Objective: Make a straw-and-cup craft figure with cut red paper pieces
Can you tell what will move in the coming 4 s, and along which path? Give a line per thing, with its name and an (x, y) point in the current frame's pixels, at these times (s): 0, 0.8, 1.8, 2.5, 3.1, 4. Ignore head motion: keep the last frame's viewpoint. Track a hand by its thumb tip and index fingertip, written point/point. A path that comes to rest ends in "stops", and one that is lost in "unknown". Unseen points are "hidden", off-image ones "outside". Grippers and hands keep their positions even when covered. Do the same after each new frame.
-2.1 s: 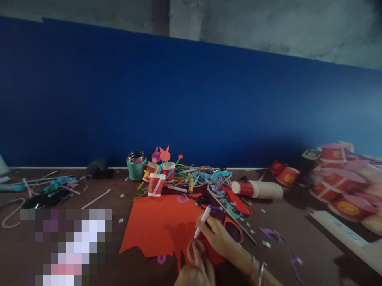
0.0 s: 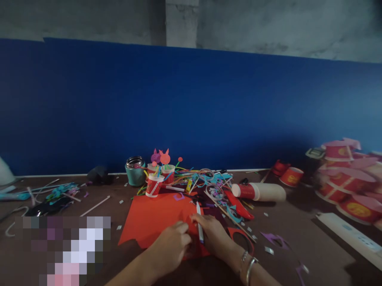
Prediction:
white marker with purple end: hidden (198, 270) (181, 264) (179, 272) (180, 269) (197, 261)
left hand: (187, 244)/(189, 250) (191, 241)/(194, 241) (193, 236)/(191, 243) (194, 237)/(193, 243) (194, 237)/(195, 242) (194, 238)/(192, 245)

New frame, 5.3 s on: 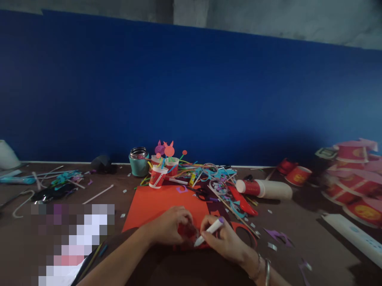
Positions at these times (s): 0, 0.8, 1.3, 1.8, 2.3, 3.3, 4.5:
white marker with purple end: (209, 232) (204, 269) (210, 244) (212, 229) (211, 223) (208, 218) (215, 210)
small clear tape roll: (188, 234) (189, 235) (189, 238) (188, 236) (189, 237) (188, 237) (187, 208)
left hand: (193, 245)/(197, 237) (196, 242)/(199, 236) (191, 239)/(198, 235) (192, 241)/(198, 236) (190, 240)/(198, 236) (192, 241)/(197, 239) (187, 213)/(183, 196)
right hand: (202, 233)/(204, 238) (199, 259)/(199, 266) (205, 244)/(206, 250) (204, 230)/(209, 238) (205, 223)/(209, 229) (205, 215)/(208, 220) (206, 208)/(203, 207)

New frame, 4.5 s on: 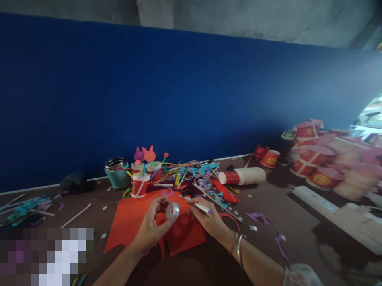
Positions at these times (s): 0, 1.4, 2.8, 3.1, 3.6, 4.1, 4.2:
white marker with purple end: (200, 207) (198, 208) (211, 194) (209, 195) (209, 197) (209, 200) (209, 205)
small clear tape roll: (173, 211) (179, 215) (181, 218) (189, 227) (194, 233) (193, 226) (193, 225)
left hand: (173, 216)/(168, 200) (177, 225)/(175, 204) (187, 225)/(182, 212) (192, 235)/(187, 217) (193, 249)/(192, 221) (194, 236)/(194, 217) (195, 234)/(194, 217)
right hand: (191, 207)/(189, 206) (192, 211)/(189, 205) (210, 198)/(207, 191) (207, 198)/(204, 192) (203, 197)/(201, 196) (204, 194)/(201, 198) (201, 201)/(202, 205)

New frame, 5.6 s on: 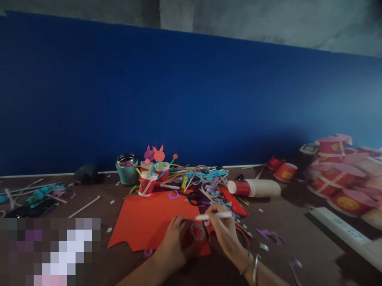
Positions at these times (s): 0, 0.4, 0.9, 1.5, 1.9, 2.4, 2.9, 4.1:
white marker with purple end: (214, 216) (209, 208) (211, 231) (208, 231) (200, 217) (199, 236) (209, 217) (215, 210)
small clear tape roll: (198, 232) (197, 232) (195, 231) (194, 231) (196, 232) (197, 232) (198, 232) (197, 242)
left hand: (200, 242)/(200, 227) (195, 243)/(198, 225) (200, 241)/(200, 227) (198, 242)/(198, 231) (199, 241)/(198, 232) (195, 244)/(196, 234) (195, 244)/(197, 227) (199, 255)/(199, 232)
right hand: (209, 210)/(207, 215) (202, 201)/(203, 209) (200, 223)/(206, 232) (198, 224)/(205, 233) (195, 220)/(201, 225) (193, 231)/(193, 234) (204, 210)/(209, 219) (210, 202)/(212, 210)

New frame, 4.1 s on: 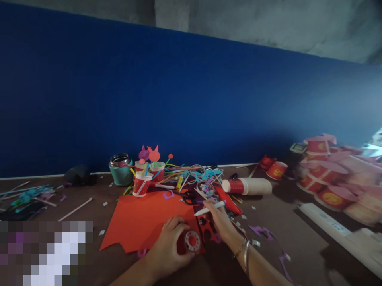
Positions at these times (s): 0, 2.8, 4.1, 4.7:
white marker with purple end: (209, 209) (199, 248) (196, 206) (194, 211)
small clear tape roll: (192, 241) (185, 241) (162, 204) (153, 198)
left hand: (193, 254)/(194, 232) (193, 253)/(190, 239) (159, 204)/(165, 204) (150, 197)/(157, 197)
right hand: (205, 201)/(207, 209) (193, 240)/(192, 246) (194, 200)/(193, 205) (187, 206)/(189, 215)

